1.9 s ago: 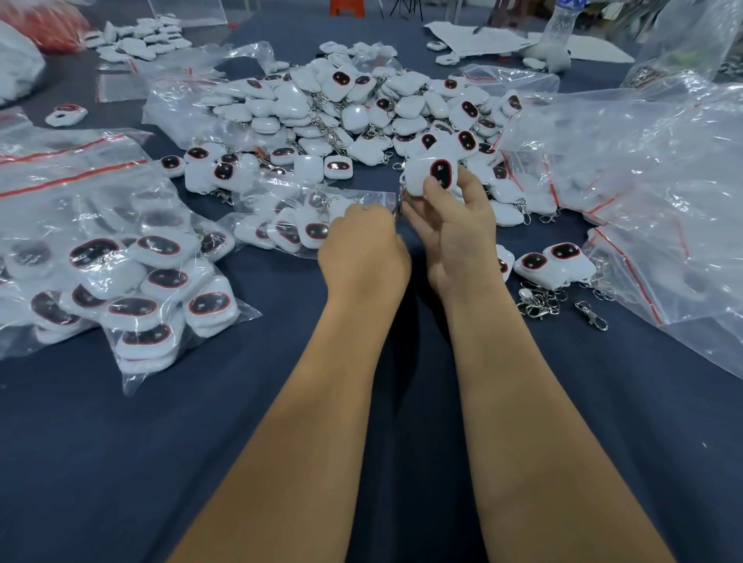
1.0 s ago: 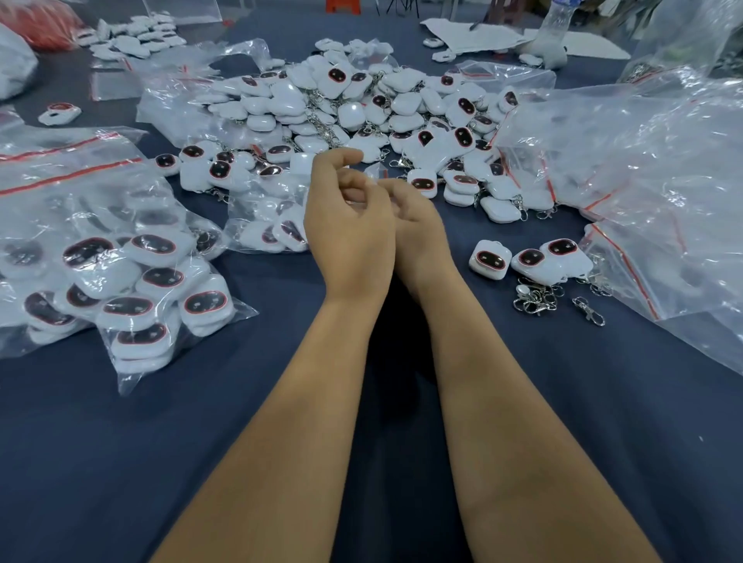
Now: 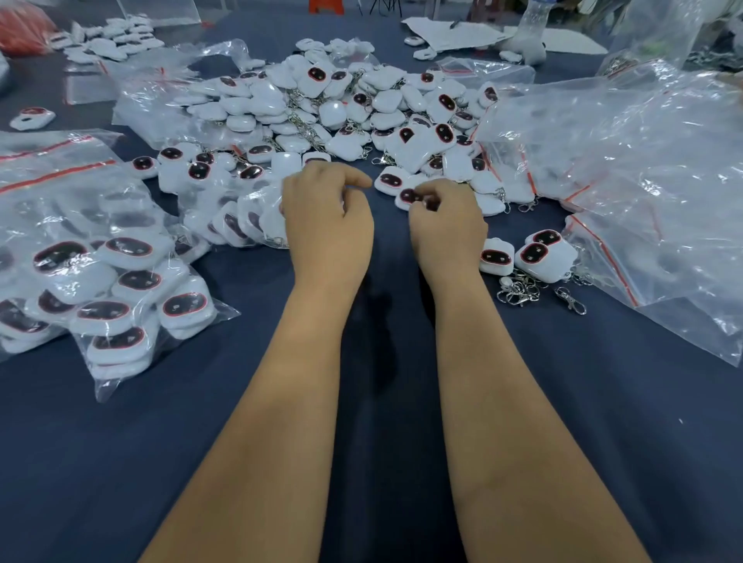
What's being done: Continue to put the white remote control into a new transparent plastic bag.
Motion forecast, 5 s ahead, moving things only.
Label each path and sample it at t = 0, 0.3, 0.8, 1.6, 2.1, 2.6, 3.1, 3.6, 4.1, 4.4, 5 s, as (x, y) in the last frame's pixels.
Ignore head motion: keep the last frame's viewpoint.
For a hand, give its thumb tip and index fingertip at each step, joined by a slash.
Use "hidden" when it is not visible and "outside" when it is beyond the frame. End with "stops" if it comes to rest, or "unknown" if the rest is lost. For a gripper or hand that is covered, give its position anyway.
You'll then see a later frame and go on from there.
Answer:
white keychain remote: (413, 199) (401, 206) (373, 204) (364, 202) (363, 202) (369, 202) (365, 200) (364, 187) (360, 179) (365, 172) (371, 169)
left hand: (341, 193)/(371, 179) (348, 210)/(368, 186) (341, 206)/(358, 173) (360, 194)/(373, 176) (359, 195)/(373, 174) (363, 198)/(382, 178) (358, 198)/(371, 178) (353, 186)/(361, 164) (356, 195)/(348, 168) (363, 183)/(352, 170) (319, 213)/(316, 208)
right hand: (422, 207)/(420, 183) (402, 216)/(407, 175) (366, 207)/(383, 204) (361, 217)/(363, 190) (365, 205)/(360, 194) (375, 195)/(367, 193) (369, 194)/(359, 193) (358, 216)/(358, 179) (400, 178)/(404, 168) (379, 184)/(383, 159) (373, 175)/(385, 168)

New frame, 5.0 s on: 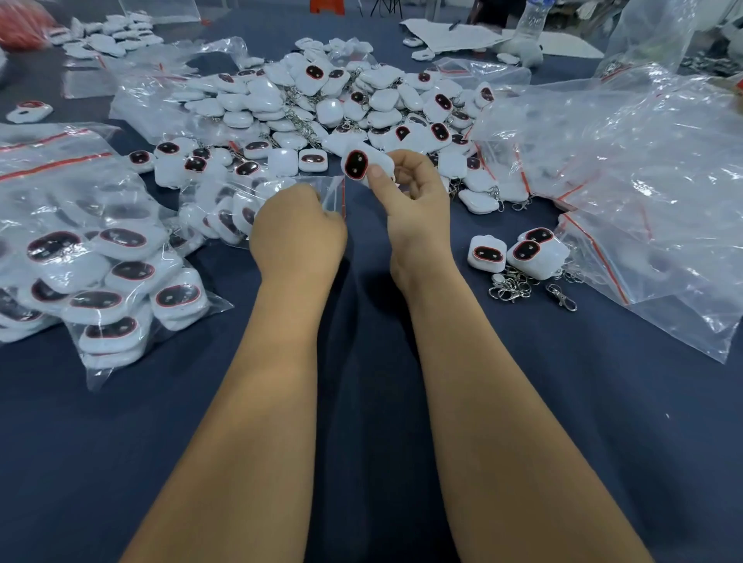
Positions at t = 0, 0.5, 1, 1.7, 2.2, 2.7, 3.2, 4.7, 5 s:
white keychain remote: (367, 165) (333, 181) hidden hidden hidden hidden hidden hidden hidden
white keychain remote: (388, 172) (388, 172) (388, 172) (388, 172) (373, 194) (390, 203) (343, 211) (361, 190) (365, 194)
left hand: (316, 209)/(313, 204) (308, 179)/(318, 187) (322, 158)/(332, 160) (308, 216)/(309, 181) (321, 200)/(307, 182) (360, 185)/(376, 182) (326, 169)/(340, 155) (352, 180)/(369, 170) (356, 181)/(374, 172)
right hand: (369, 172)/(381, 164) (336, 203)/(351, 198) (328, 200)/(332, 186) (411, 167)/(418, 136) (360, 199)/(373, 166) (388, 167)/(400, 175) (338, 227)/(343, 198) (361, 209)/(348, 198) (367, 186)/(355, 189)

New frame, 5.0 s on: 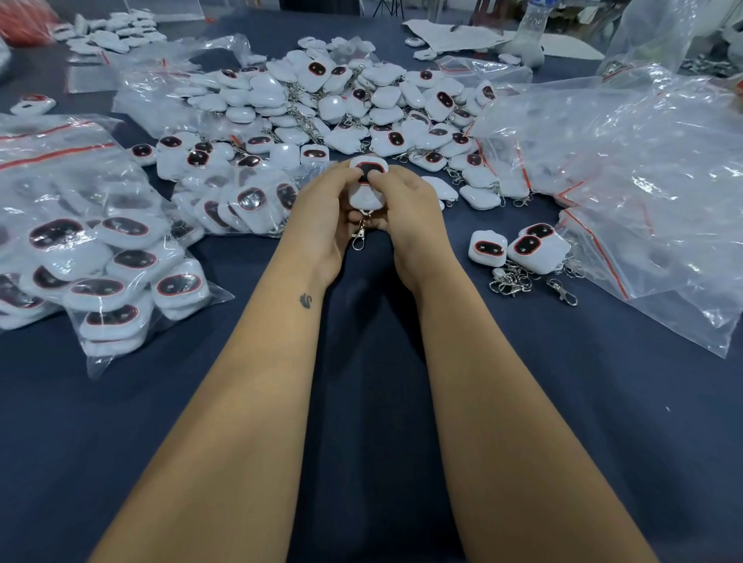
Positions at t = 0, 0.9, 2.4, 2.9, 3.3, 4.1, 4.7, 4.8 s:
white keychain remote: (367, 182) (366, 182) (366, 175) (359, 165) (371, 168) (376, 137) hidden hidden
left hand: (358, 174)/(376, 165) (362, 175)/(378, 163) (362, 173)/(381, 164) (361, 179)/(349, 156) (324, 153)/(342, 153) (335, 186)/(340, 191) (332, 159)/(340, 160) (332, 159)/(341, 159)
right hand: (368, 180)/(356, 182) (365, 182)/(354, 179) (364, 192)/(354, 177) (389, 173)/(388, 161) (385, 172)/(395, 166) (372, 170)/(377, 165) (349, 201)/(348, 195) (351, 198)/(338, 190)

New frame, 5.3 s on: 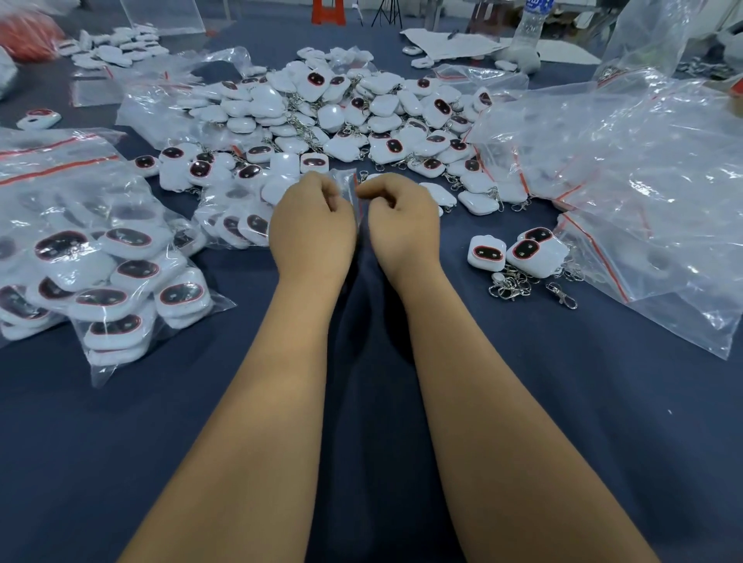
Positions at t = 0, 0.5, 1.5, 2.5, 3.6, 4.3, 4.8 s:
clear zip bag with red strip: (253, 209) (231, 202) (239, 203) (239, 203) (239, 203) (239, 203) (233, 206)
white keychain remote: (414, 209) (398, 209) (393, 182) (371, 199) (370, 194) (373, 183) (379, 162)
left hand: (330, 197)/(334, 187) (314, 194)/(323, 181) (347, 197)/(367, 185) (362, 202)/(372, 171) (361, 192)/(349, 171) (362, 190)/(353, 169) (322, 209)/(299, 188)
right hand: (382, 212)/(352, 195) (391, 220)/(395, 191) (390, 186)/(393, 158) (374, 204)/(362, 168) (369, 200)/(362, 163) (398, 205)/(383, 176) (391, 183)/(393, 174)

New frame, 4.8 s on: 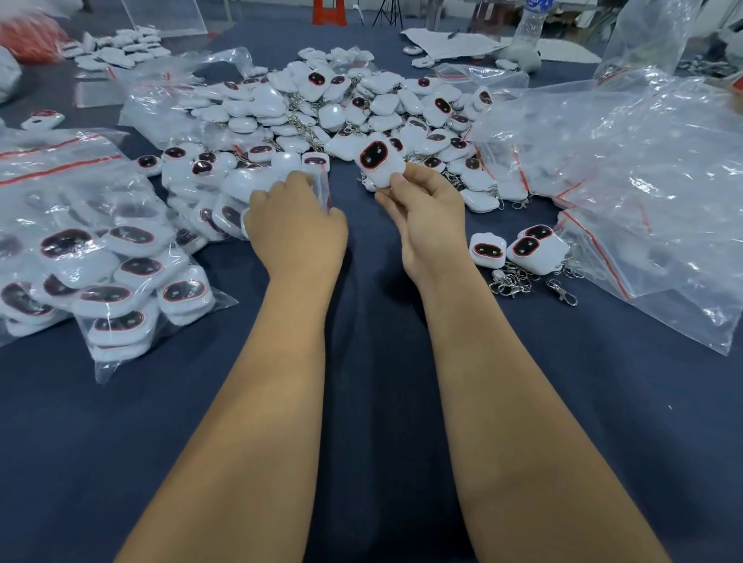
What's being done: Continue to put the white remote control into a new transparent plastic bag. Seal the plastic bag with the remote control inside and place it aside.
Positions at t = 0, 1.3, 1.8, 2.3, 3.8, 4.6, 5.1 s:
clear zip bag with red strip: (234, 204) (362, 198) (376, 252) (364, 240) stops
left hand: (323, 208)/(300, 187) (311, 170)/(320, 160) (322, 143)/(393, 215) (303, 146)/(355, 168) (312, 171)/(322, 179) (332, 173)/(336, 183) (346, 178)/(346, 186)
right hand: (391, 182)/(393, 172) (428, 160)/(425, 172) unknown

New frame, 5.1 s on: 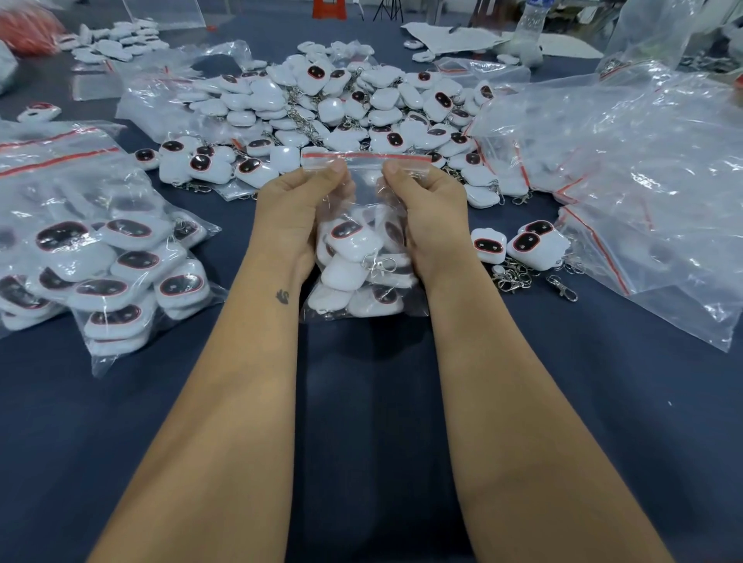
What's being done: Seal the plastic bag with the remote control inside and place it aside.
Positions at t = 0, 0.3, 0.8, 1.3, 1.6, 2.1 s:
left hand: (345, 171)/(345, 179) (345, 173)/(347, 180) (353, 174)/(355, 180) (360, 180)/(363, 178) (359, 179)/(360, 175) (327, 162)/(346, 184)
right hand: (384, 173)/(377, 178) (373, 175)/(370, 183) (367, 180)/(363, 184) (368, 181)/(363, 179) (367, 179)/(364, 183) (383, 170)/(372, 176)

